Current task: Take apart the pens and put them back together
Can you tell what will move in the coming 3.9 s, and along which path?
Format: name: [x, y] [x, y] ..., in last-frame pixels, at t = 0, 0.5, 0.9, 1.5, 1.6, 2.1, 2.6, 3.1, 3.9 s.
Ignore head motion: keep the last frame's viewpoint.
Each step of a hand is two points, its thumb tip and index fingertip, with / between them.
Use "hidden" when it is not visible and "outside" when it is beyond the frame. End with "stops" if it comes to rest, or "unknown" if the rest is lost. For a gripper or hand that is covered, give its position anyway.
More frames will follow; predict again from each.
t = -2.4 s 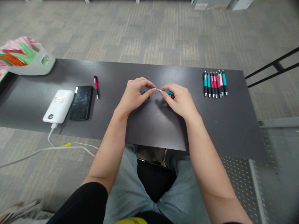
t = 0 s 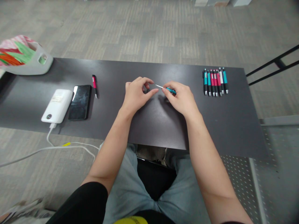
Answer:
white ink refill: [160, 87] [158, 81] [153, 83] [161, 90] [158, 93] [156, 92] [150, 92] stops
left hand: [154, 91]/[153, 86] [152, 78]/[149, 79] [152, 92]/[154, 91] [161, 96]/[161, 84] [159, 96]/[160, 86] [157, 98]/[160, 90] [155, 98]/[154, 85] [147, 92]/[147, 88] [143, 89]/[145, 87]
right hand: [161, 89]/[160, 91] [163, 87]/[163, 88] [165, 87]/[166, 88] [165, 93]/[163, 90] [163, 94]/[161, 91] [162, 89]/[160, 89] [162, 93]/[163, 91] stops

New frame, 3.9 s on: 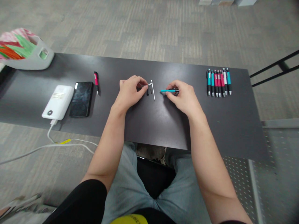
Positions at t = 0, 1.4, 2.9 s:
teal pen barrel: [169, 91] [171, 92] [161, 90]
small white pen click plunger: [150, 84] [161, 89] [157, 90]
left hand: [145, 87]/[147, 86] [162, 89]/[163, 91] [139, 68]/[141, 73]
right hand: [165, 93]/[165, 92] [165, 94]/[163, 92] [161, 100]/[162, 96]

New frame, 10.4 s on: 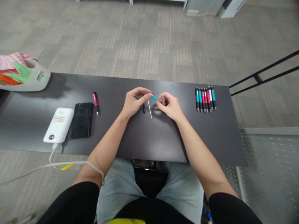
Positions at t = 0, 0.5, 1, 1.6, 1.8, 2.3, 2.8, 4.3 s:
teal pen barrel: [156, 100] [161, 93] [160, 93] [159, 92] [158, 95] [159, 97] [158, 95] [153, 97]
white ink refill: [149, 108] [149, 108] [153, 111] [142, 95] [139, 90] [147, 96] [144, 95] [145, 90]
left hand: [155, 95]/[149, 94] [150, 100]/[146, 96] [156, 107]/[148, 102] [141, 79]/[138, 85] [147, 87]/[143, 88] [150, 99]/[149, 93] [148, 97]/[146, 94] [151, 92]/[143, 93]
right hand: [152, 105]/[158, 101] [155, 95]/[160, 92] [153, 93]/[159, 93] [154, 94]/[158, 93] [154, 96]/[154, 95] [154, 98]/[152, 96] [156, 97]/[154, 95] [150, 100]/[149, 98]

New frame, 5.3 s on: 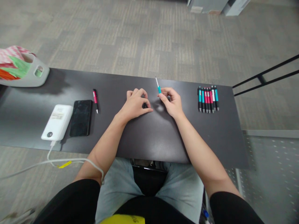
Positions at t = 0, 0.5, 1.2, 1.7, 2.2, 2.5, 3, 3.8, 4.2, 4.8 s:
teal pen barrel: [160, 91] [159, 92] [155, 98] [154, 97] [154, 97] [155, 97] [156, 95] stops
white ink refill: [157, 82] [156, 84] [148, 91] [147, 91] [149, 92] [151, 93] [153, 90] [152, 90] [152, 89] [150, 90]
black pen grip section: [145, 106] [145, 106] [145, 106] [145, 106] [145, 106] [145, 106] [145, 106] [145, 106] [147, 99] [141, 88]
small pen spring: hidden [149, 93] [143, 86] [144, 87] [147, 87] [149, 88] [152, 88] [151, 88] [150, 87] [148, 89]
silver pen tip cone: [142, 110] [142, 110] [142, 110] [142, 110] [142, 110] [142, 110] [142, 107] [141, 102] stops
left hand: [152, 111]/[148, 110] [153, 92]/[147, 93] [142, 81]/[139, 84] [142, 78]/[137, 83] [149, 87]/[142, 86] [156, 94]/[149, 89] [146, 112]/[141, 107] [147, 108]/[141, 101] [151, 109]/[146, 98] [138, 85]/[140, 86]
right hand: [155, 93]/[157, 92] [155, 95]/[156, 93] [152, 101]/[151, 98] [151, 101]/[152, 98] [151, 101]/[152, 98] [151, 101]/[152, 99] [152, 99]/[155, 97] stops

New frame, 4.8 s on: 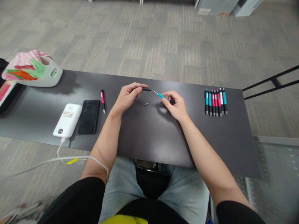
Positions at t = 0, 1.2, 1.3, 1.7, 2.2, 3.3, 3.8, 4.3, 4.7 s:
black pen grip section: [147, 90] [153, 95] stops
silver pen tip cone: [146, 104] [146, 104] [146, 104] [146, 104] [146, 104] [146, 104] [147, 103] [147, 93] [150, 93]
left hand: [144, 87]/[145, 88] [154, 94]/[147, 94] [155, 94]/[146, 94] [155, 95]/[147, 95] [156, 95]/[148, 96] [157, 96]/[151, 97] [152, 106]/[146, 102] [151, 93]/[145, 91] [154, 93]/[147, 90]
right hand: [157, 99]/[160, 99] [158, 99]/[160, 98] [159, 97]/[161, 101] [158, 97]/[161, 103] [155, 100]/[158, 103] [155, 99]/[159, 105] [156, 98]/[159, 102] stops

